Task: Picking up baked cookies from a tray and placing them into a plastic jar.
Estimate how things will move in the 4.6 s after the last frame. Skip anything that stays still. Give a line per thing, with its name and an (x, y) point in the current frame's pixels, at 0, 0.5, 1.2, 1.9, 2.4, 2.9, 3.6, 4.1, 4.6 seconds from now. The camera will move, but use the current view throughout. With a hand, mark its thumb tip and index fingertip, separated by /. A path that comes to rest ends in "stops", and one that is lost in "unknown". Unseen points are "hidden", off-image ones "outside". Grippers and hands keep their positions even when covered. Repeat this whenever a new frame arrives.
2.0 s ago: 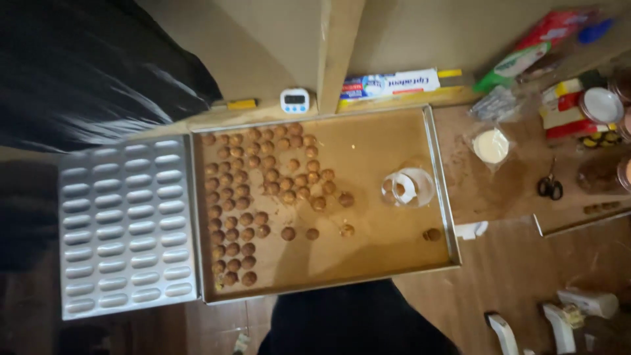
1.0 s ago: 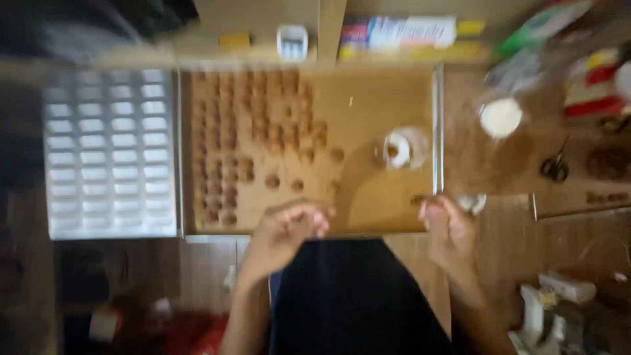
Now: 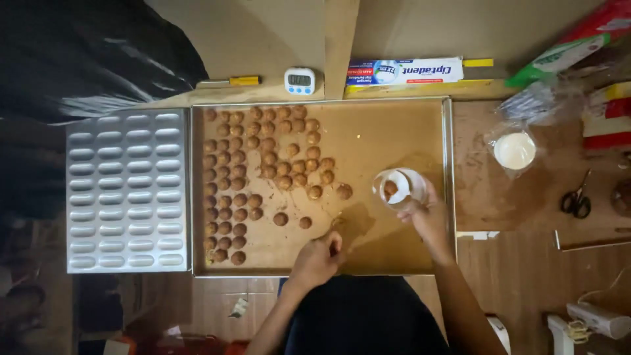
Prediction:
clear plastic jar: (400, 188) (330, 197) (218, 229) (185, 248) (216, 226) (263, 212) (288, 202) (289, 199) (297, 197)
round brown cookie: (281, 219) (281, 219) (281, 219) (260, 201) (266, 204) (294, 168) (306, 167) (304, 167) (301, 161)
left hand: (341, 246)/(336, 243) (310, 180)/(334, 182) (197, 220)/(219, 213) (167, 243)/(199, 222) (196, 220)/(224, 205) (250, 195)/(280, 186) (277, 181)/(307, 180) stops
right hand: (410, 199)/(415, 173) (364, 215)/(357, 175) (375, 180)/(378, 160) (291, 209)/(282, 201) (297, 212)/(284, 205) (348, 177)/(345, 164) (395, 184)/(379, 170) (393, 196)/(376, 172) (391, 193)/(375, 171)

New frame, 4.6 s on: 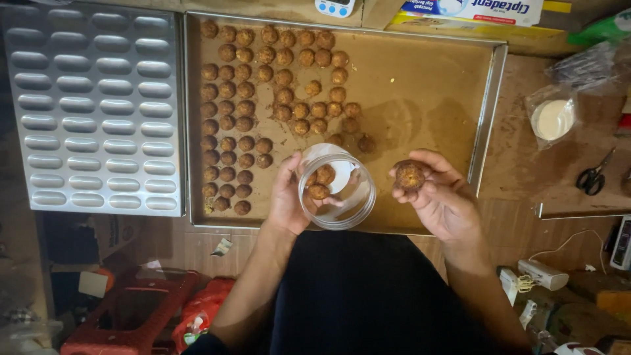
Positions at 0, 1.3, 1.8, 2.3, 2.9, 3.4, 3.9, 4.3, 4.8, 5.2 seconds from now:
clear plastic jar: (336, 187) (357, 176) (364, 180) (368, 188) (366, 188) (368, 188) (355, 187) (233, 173) (210, 185) (239, 182)
round brown cookie: (409, 176) hidden hidden (349, 170) (350, 163) (349, 162) (271, 162) (216, 162) (195, 175) (216, 170)
left hand: (295, 154)/(328, 151) (317, 159)/(344, 158) (323, 160)/(347, 163) (330, 160)/(353, 158) (330, 159)/(354, 162) (331, 158)/(354, 160) (317, 158)/(349, 150) (201, 163)/(216, 167) (169, 179)/(200, 156) (199, 177)/(223, 156)
right hand: (430, 185)/(415, 158) (340, 175)/(343, 158) (350, 179)/(347, 156) (366, 207)/(354, 168) (372, 206)/(350, 164) (376, 204)/(352, 165) (385, 208)/(365, 177) (414, 134)/(411, 109) (335, 152)/(325, 138) (336, 147)/(320, 138)

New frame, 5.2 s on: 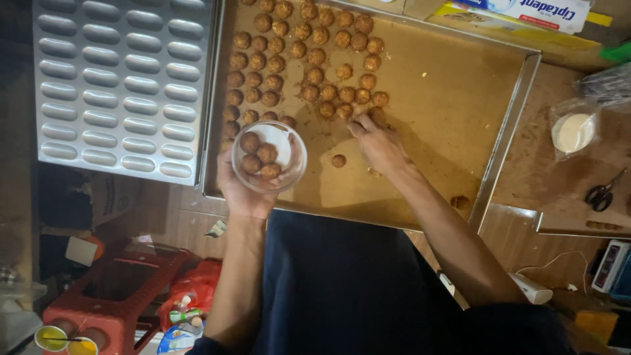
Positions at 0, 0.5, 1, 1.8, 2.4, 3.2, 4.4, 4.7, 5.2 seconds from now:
clear plastic jar: (268, 157) (313, 162) (329, 156) (344, 161) (252, 149) (268, 153) (283, 155) (289, 154) (319, 149)
round brown cookie: (249, 141) (294, 144) (309, 140) (265, 142) (233, 144) (245, 144) (260, 144) (266, 144) hidden
round brown cookie: (356, 128) (363, 143) (381, 130) (409, 155) (363, 150) hidden hidden hidden hidden
round brown cookie: (344, 111) (344, 111) (344, 111) (344, 111) (344, 111) (338, 111) (340, 112) (349, 117) (322, 155)
left hand: (230, 146)/(255, 129) (269, 141)/(293, 131) (287, 141)/(323, 129) (299, 136)/(337, 127) (217, 144)/(237, 133) (225, 143)/(252, 128) (237, 141)/(271, 124) (244, 139)/(276, 125) (274, 131)/(303, 121)
right hand: (363, 137)/(348, 126) (371, 156)/(355, 139) (382, 146)/(384, 121) (428, 168)/(416, 133) (362, 159)/(365, 143) (349, 124)/(342, 106) (360, 128)/(340, 107) (354, 134)/(348, 111) (325, 170)/(320, 137)

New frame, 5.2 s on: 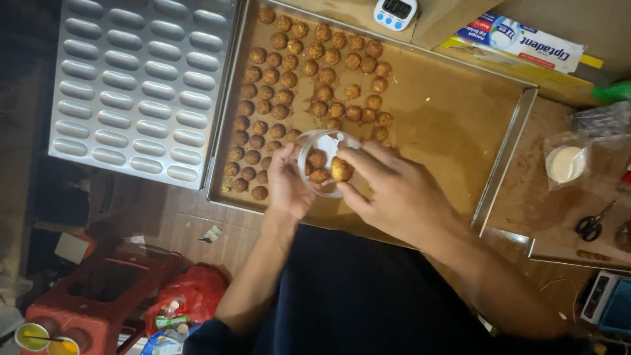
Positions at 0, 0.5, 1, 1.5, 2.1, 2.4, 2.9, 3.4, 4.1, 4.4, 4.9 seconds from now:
clear plastic jar: (329, 163) (337, 163) (342, 166) (348, 167) (349, 167) (350, 167) (355, 166) (344, 161) (350, 157) (358, 160) (314, 152)
round brown cookie: (341, 170) (324, 177) hidden hidden hidden (338, 177) hidden hidden hidden hidden hidden
left hand: (289, 144)/(315, 135) (300, 146)/(321, 145) (306, 146)/(332, 138) (313, 147)/(333, 144) (315, 147)/(333, 147) (315, 146)/(341, 144) (320, 147)/(347, 145) (320, 138)/(349, 133) (341, 130)/(371, 132) (353, 141)/(375, 135) (290, 125)/(330, 123)
right hand: (340, 184)/(338, 153) (345, 175)/(344, 165) (337, 172)/(338, 162) (355, 174)/(356, 168) (353, 173)/(354, 164) (356, 181)/(359, 169) (351, 192)/(354, 160) (367, 192)/(373, 162) (421, 217)/(426, 200) (427, 221)/(429, 207) (500, 238)/(500, 230)

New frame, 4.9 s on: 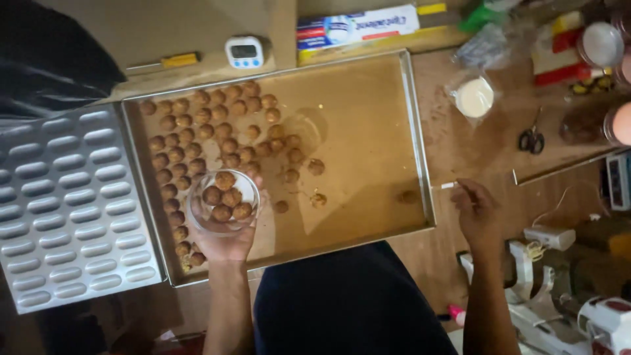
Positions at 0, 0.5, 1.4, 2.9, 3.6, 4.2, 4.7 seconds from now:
clear plastic jar: (224, 201) (198, 205) (220, 219) (216, 215) (233, 204) (243, 198) (245, 199)
round brown cookie: (263, 149) (263, 149) (265, 138) hidden (256, 177) hidden hidden
left hand: (186, 190)/(227, 169) (156, 204)/(194, 175) (169, 213)/(199, 189) (167, 211)/(200, 184) (181, 201)/(211, 182) (197, 199)/(220, 183) (202, 194)/(226, 183)
right hand: (457, 188)/(456, 180) (302, 196)/(300, 186) (270, 148)/(254, 132) (288, 159)/(268, 143) (258, 195)/(246, 168) (241, 216)/(235, 202) (246, 209)/(241, 203)

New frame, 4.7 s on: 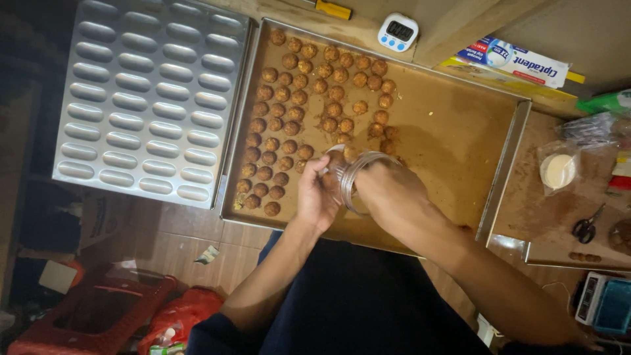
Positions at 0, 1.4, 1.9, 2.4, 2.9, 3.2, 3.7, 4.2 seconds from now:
clear plastic jar: (357, 178) (366, 183) (367, 182) (338, 181) (346, 194) (356, 193) (371, 192) (371, 185)
round brown cookie: hidden hidden hidden (436, 165) (439, 183) (441, 203) (427, 200) (427, 200)
left hand: (323, 158)/(341, 157) (335, 160)/(348, 162) (335, 158)/(353, 156) (302, 160)/(329, 154) (315, 162)/(342, 159) (324, 162)/(350, 159) (337, 161)/(351, 163) (342, 161)/(362, 159)
right hand: (370, 189)/(363, 182) (358, 187)/(368, 183) (368, 202)/(376, 192) (436, 182)/(445, 159) (435, 195)/(442, 181) (432, 210)/(443, 203) (436, 192)/(448, 182) (382, 201)/(381, 200)

